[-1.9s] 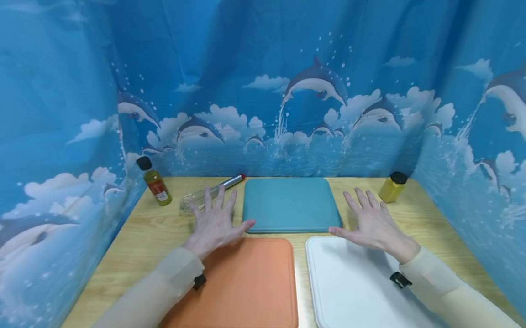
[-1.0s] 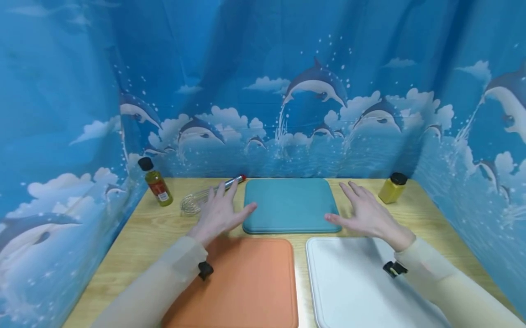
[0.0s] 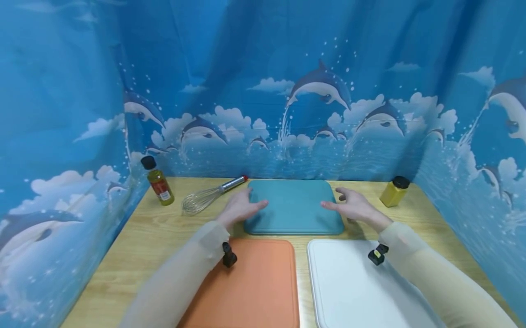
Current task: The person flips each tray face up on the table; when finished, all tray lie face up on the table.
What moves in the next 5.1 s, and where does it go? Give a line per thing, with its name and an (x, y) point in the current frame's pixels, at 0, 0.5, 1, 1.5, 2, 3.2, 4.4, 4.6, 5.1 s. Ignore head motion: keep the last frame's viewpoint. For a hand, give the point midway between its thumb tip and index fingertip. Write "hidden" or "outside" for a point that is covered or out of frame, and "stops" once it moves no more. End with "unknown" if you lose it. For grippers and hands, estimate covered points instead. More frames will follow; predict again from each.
teal tray: (293, 206) (293, 205) (291, 205) (291, 201) (292, 197) (303, 192) (311, 182) (308, 177) (299, 177)
left hand: (258, 194) (255, 197) (246, 191) (248, 182) (252, 172) (270, 148) (298, 121) (304, 118) (313, 117)
right hand: (329, 196) (329, 207) (329, 208) (329, 208) (329, 206) (291, 177) (305, 156) (307, 152) (315, 146)

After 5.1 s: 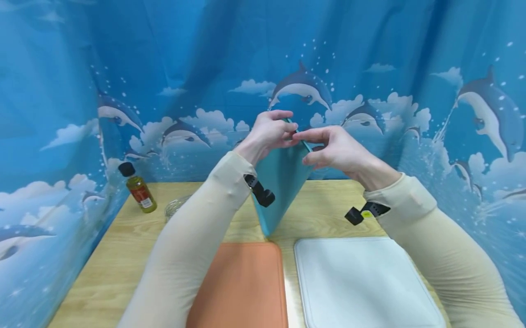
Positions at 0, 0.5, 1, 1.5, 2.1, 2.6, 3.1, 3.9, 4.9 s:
teal tray: (282, 179) (275, 179) (278, 175) (276, 178) (276, 197) (285, 206) stops
left hand: (294, 118) (284, 144) (223, 180) (219, 179) (227, 182) (237, 194) (240, 200) (202, 218) (178, 255)
right hand: (297, 148) (316, 148) (329, 156) (328, 169) (324, 199) (328, 208) (330, 210) (295, 238) (276, 276)

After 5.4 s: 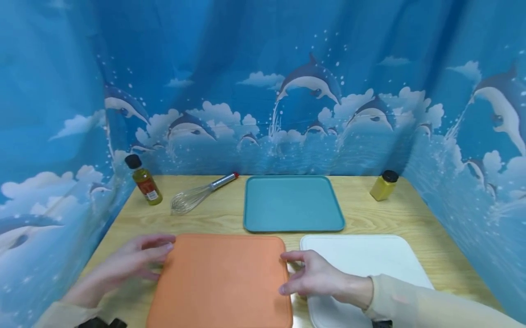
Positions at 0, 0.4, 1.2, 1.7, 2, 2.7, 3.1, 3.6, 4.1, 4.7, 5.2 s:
orange tray: (224, 280) (217, 274) (214, 264) (226, 257) (243, 253) (270, 252) (259, 246) (265, 246) (254, 223) (220, 258) (209, 281)
left hand: (171, 241) (165, 229) (170, 200) (194, 184) (219, 178) (254, 170) (259, 162) (213, 210) (194, 218) (161, 233) (157, 255)
right hand: (280, 274) (276, 273) (262, 270) (257, 235) (261, 206) (264, 209) (275, 202) (302, 198) (307, 199) (279, 245) (269, 279)

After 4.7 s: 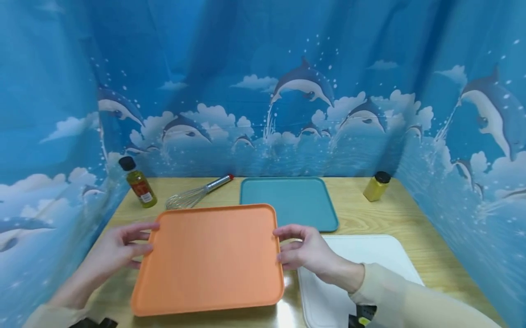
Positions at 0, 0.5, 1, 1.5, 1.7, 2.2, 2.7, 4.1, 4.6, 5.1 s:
orange tray: (213, 258) (203, 280) (205, 279) (194, 281) stops
white tray: (361, 266) (361, 266) (361, 266) (361, 266) (361, 266) (361, 266) (361, 266) (346, 269) (346, 266) (349, 264)
left hand: (155, 235) (151, 258) (154, 259) (172, 243) (205, 238) (286, 255) (307, 260) (296, 220) (304, 201) (320, 190)
right hand: (273, 246) (263, 279) (264, 279) (292, 261) (312, 251) (364, 241) (403, 263) (388, 255) (378, 238) (344, 225)

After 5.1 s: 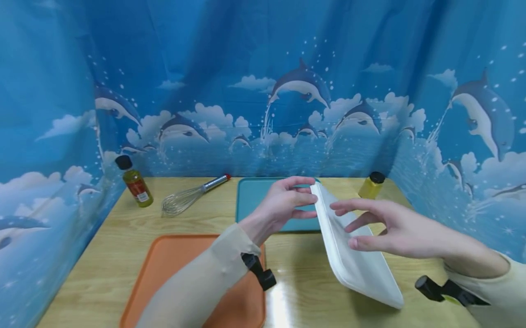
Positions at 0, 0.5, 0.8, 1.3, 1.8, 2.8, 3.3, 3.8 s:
white tray: (353, 251) (363, 241) (366, 241) (378, 240) (403, 227) (413, 217) (367, 236) (349, 269)
left hand: (318, 189) (338, 176) (343, 176) (350, 173) (342, 204) (327, 229) (290, 226) (287, 249)
right hand: (341, 223) (336, 216) (336, 214) (352, 205) (399, 187) (452, 171) (419, 212) (393, 249)

